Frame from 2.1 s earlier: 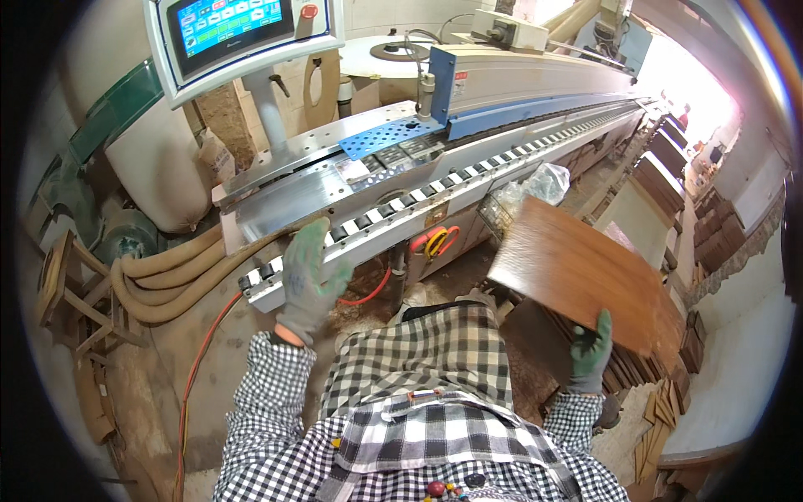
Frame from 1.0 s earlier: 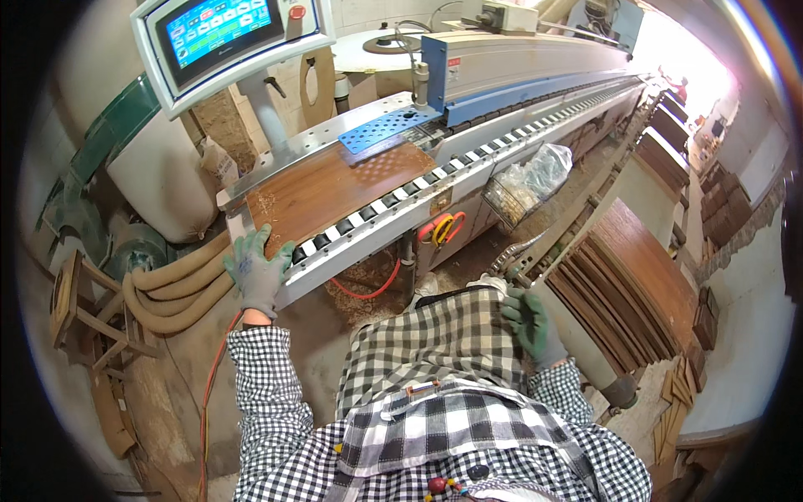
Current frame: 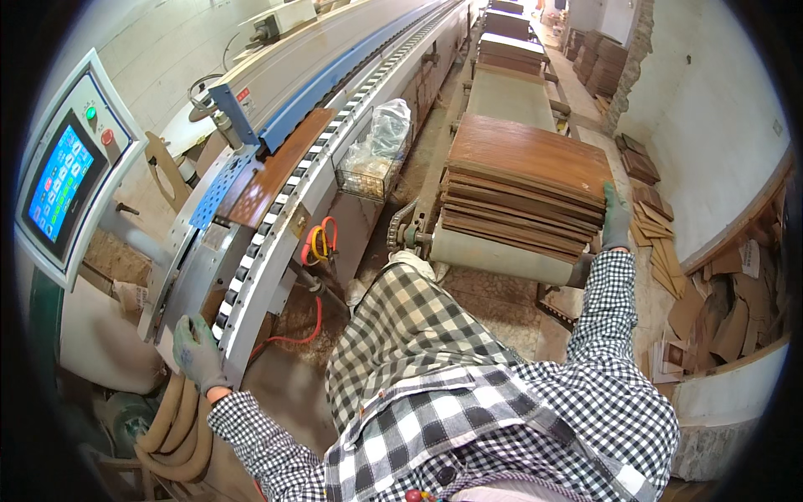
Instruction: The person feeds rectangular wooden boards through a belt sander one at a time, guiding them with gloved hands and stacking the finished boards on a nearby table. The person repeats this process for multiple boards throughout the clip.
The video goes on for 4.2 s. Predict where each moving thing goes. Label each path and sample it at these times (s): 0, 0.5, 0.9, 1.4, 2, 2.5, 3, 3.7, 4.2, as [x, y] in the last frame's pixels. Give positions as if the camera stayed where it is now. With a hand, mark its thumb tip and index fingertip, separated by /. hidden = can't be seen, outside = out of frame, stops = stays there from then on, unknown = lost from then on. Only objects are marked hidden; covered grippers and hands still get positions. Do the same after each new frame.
brown wooden board: [529, 156] [539, 167] [437, 177] [212, 291] [186, 290] [190, 281] [193, 268] [196, 237] [257, 124]
left hand: [196, 319]/[184, 319] [195, 323]/[187, 324] [212, 326]/[180, 314] [231, 368]/[199, 351] [206, 348]/[180, 341] [206, 353]/[175, 346] [199, 365]/[179, 352] [212, 327]/[190, 316] [229, 278]/[205, 275]
right hand: [607, 183]/[606, 185] [629, 219]/[618, 212] [536, 218]/[538, 196] [316, 214]/[302, 231] [394, 277]/[381, 284] [385, 307]/[375, 303] [385, 311]/[375, 305] [385, 313]/[375, 307] [511, 211]/[508, 192]

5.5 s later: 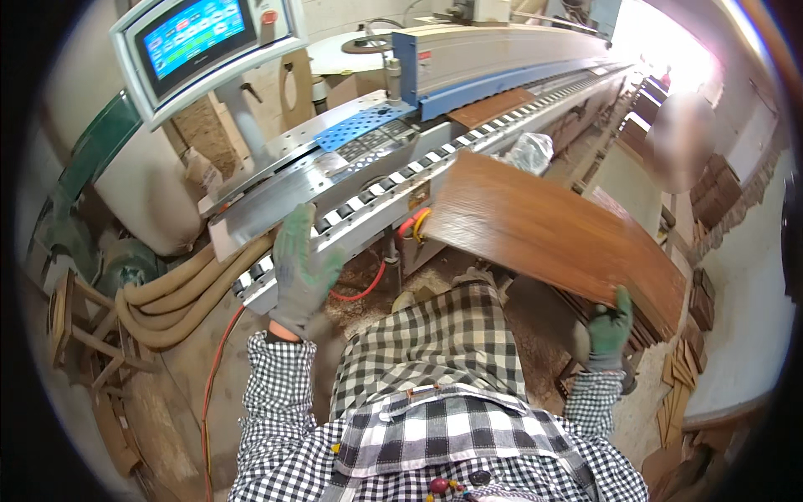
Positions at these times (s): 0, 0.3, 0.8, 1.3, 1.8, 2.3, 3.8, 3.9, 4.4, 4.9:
brown wooden board: [533, 228] [363, 226] [300, 195] [303, 194] [304, 192] [303, 193] [427, 134] stops
brown wooden board: [657, 279] [657, 279] [657, 279] [657, 279] [657, 279] [657, 279] [633, 249] [633, 248] [637, 262] [597, 239]
left hand: [340, 251]/[310, 207] [300, 295]/[276, 255] [267, 257]/[239, 238] [267, 255]/[235, 237] [262, 260]/[235, 238] [258, 261]/[237, 239] [331, 209]/[304, 192] [330, 209]/[304, 193] [331, 210]/[305, 194] [325, 232]/[302, 201]
right hand: [622, 299]/[618, 288] [472, 233]/[463, 218] [472, 261]/[456, 263] [457, 307]/[457, 296] [455, 308]/[455, 296] [455, 308]/[456, 297] [673, 317]/[671, 316] [674, 318]/[670, 314] [684, 348]/[675, 344] [656, 315]/[655, 303]

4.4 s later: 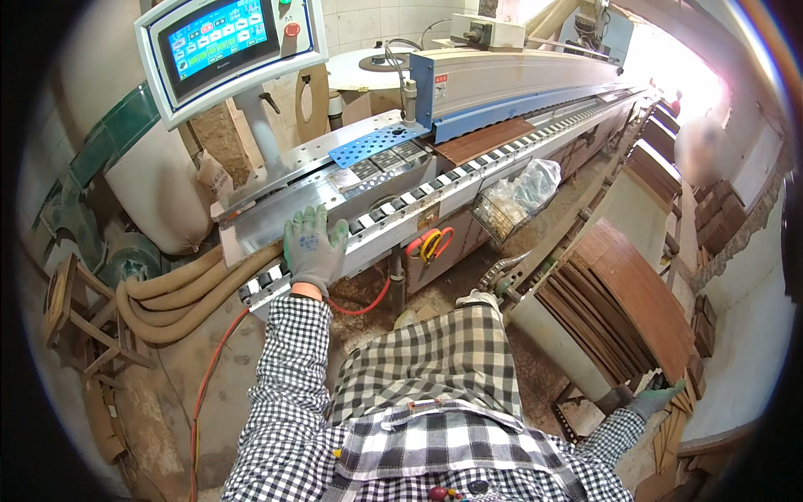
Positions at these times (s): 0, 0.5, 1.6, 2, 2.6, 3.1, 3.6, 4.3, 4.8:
brown wooden board: [640, 291] [602, 267] [312, 211] [314, 208] [313, 209] [325, 205] [374, 182] [527, 123] [527, 123]
left hand: [345, 224]/[320, 206] [338, 245]/[317, 213] [278, 261]/[250, 238] [273, 262]/[243, 240] [262, 271]/[243, 246] [270, 264]/[251, 242] [335, 225]/[310, 206] [347, 222]/[320, 202] [349, 223]/[322, 204]
right hand: [682, 376]/[674, 372] [655, 343]/[655, 331] [479, 302]/[470, 296] [465, 322]/[465, 309] [463, 323]/[465, 309] [462, 326]/[464, 311] [510, 314]/[502, 307] [675, 344]/[669, 344] [677, 378]/[671, 380]

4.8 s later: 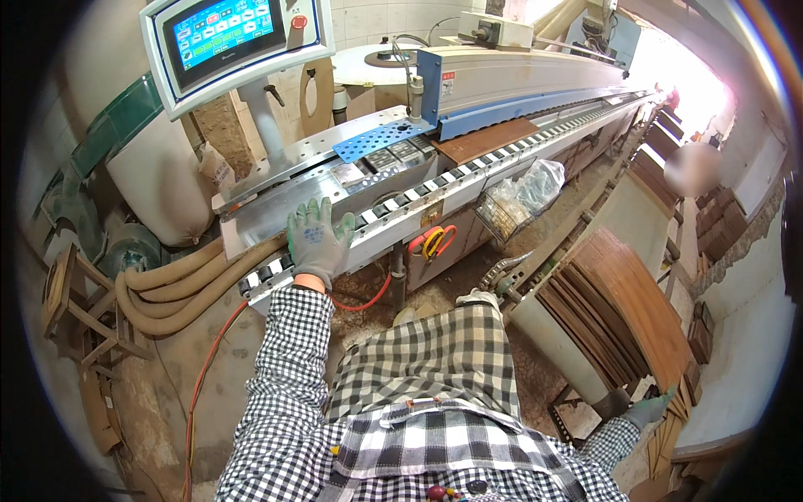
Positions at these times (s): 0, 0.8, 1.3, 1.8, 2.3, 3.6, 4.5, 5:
brown wooden board: [635, 299] [423, 238] [320, 212] [320, 202] [324, 202] [382, 180] [516, 153] [516, 153]
brown wooden board: hidden [632, 287] [632, 287] [632, 287] [632, 287] [632, 287] [625, 291] [629, 304]
left hand: [351, 218]/[324, 198] [325, 299]/[298, 251] [280, 270]/[257, 243] [277, 254]/[246, 231] [269, 261]/[243, 236] [324, 225]/[301, 206] [336, 221]/[313, 200] [348, 217]/[323, 199]
right hand: [674, 384]/[668, 386] [523, 288]/[526, 262] [472, 246]/[445, 249] [470, 315]/[463, 306] [463, 321]/[461, 310] [463, 322]/[458, 312] [666, 347]/[656, 359] [667, 398]/[664, 390]

